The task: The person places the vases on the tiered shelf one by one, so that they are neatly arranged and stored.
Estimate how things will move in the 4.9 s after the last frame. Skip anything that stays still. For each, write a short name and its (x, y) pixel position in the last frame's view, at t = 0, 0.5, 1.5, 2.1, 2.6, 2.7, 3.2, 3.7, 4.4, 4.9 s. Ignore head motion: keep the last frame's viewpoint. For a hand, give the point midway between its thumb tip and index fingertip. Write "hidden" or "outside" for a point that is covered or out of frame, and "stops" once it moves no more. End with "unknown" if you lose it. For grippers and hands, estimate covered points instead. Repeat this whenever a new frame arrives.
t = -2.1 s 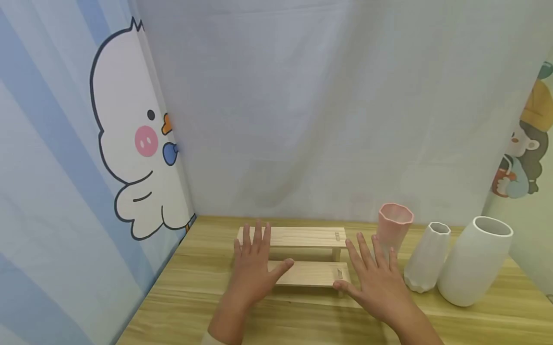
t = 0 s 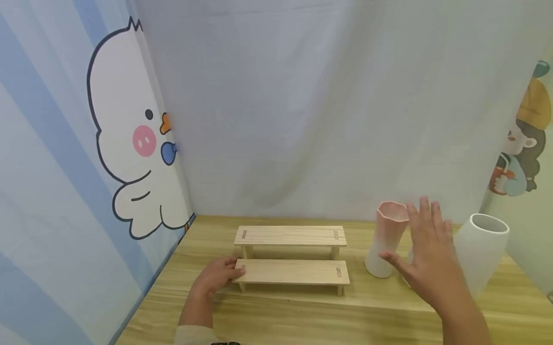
large smooth white vase: (480, 254) (480, 254) (480, 254) (480, 254) (467, 258) (467, 257) (467, 256) (467, 257) (477, 262) (477, 272)
right hand: (384, 225) (462, 208) (475, 208) (472, 211) (467, 212) (464, 212) (463, 215) (462, 216) (473, 220) (467, 225)

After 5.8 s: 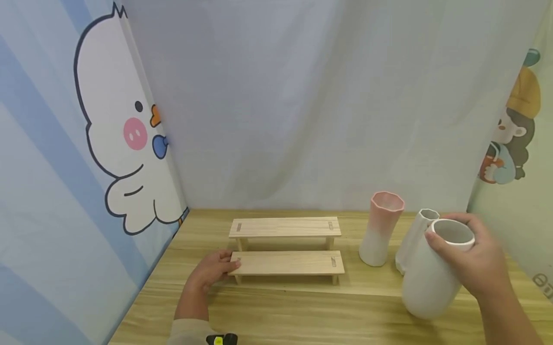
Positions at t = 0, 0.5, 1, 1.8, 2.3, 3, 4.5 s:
large smooth white vase: (435, 269) (405, 265) (384, 261) (355, 251) (337, 244) (322, 239) (290, 234)
right hand: (422, 224) (392, 222) (369, 219) (340, 211) (323, 204) (307, 201) (274, 196)

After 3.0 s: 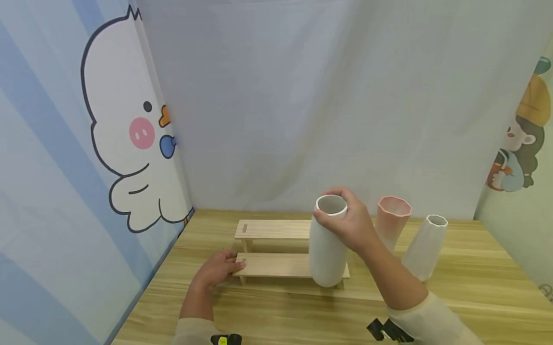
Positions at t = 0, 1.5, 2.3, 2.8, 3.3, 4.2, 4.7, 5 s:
large smooth white vase: (328, 241) (296, 236) (278, 233) (270, 233) (262, 233) (259, 233) stops
right hand: (314, 203) (281, 197) (263, 195) (254, 196) (247, 196) (241, 197) stops

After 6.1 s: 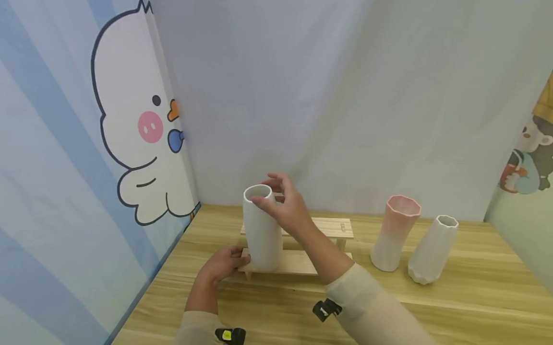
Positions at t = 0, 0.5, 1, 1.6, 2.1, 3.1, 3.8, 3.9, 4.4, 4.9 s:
right hand: (259, 184) (305, 177) (384, 174) (426, 182) (437, 192) (422, 208) (416, 217) stops

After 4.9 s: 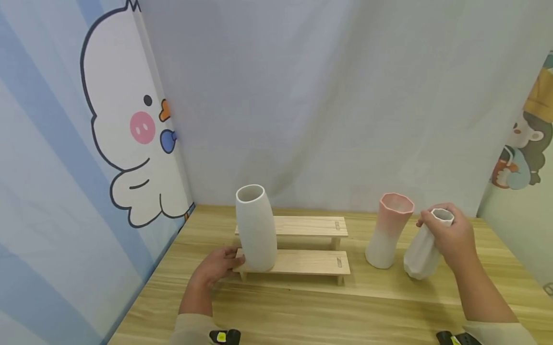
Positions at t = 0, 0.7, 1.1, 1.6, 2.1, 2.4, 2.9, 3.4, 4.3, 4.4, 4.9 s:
small ribbed white vase: (426, 245) (422, 243) (412, 243) (395, 241) (379, 237) (368, 236) (356, 233) (344, 232) (332, 233) stops
right hand: (412, 211) (406, 210) (397, 208) (380, 207) (363, 202) (353, 202) (342, 199) (329, 199) (315, 201) stops

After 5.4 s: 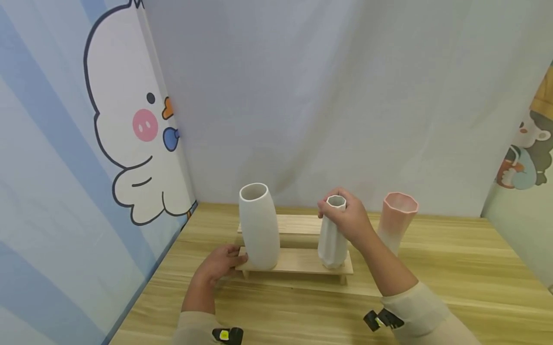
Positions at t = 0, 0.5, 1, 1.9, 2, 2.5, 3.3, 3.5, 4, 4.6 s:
right hand: (315, 202) (317, 202) (318, 202) (321, 197) (323, 195) (345, 184) (386, 179) (394, 178) (402, 180) (394, 188)

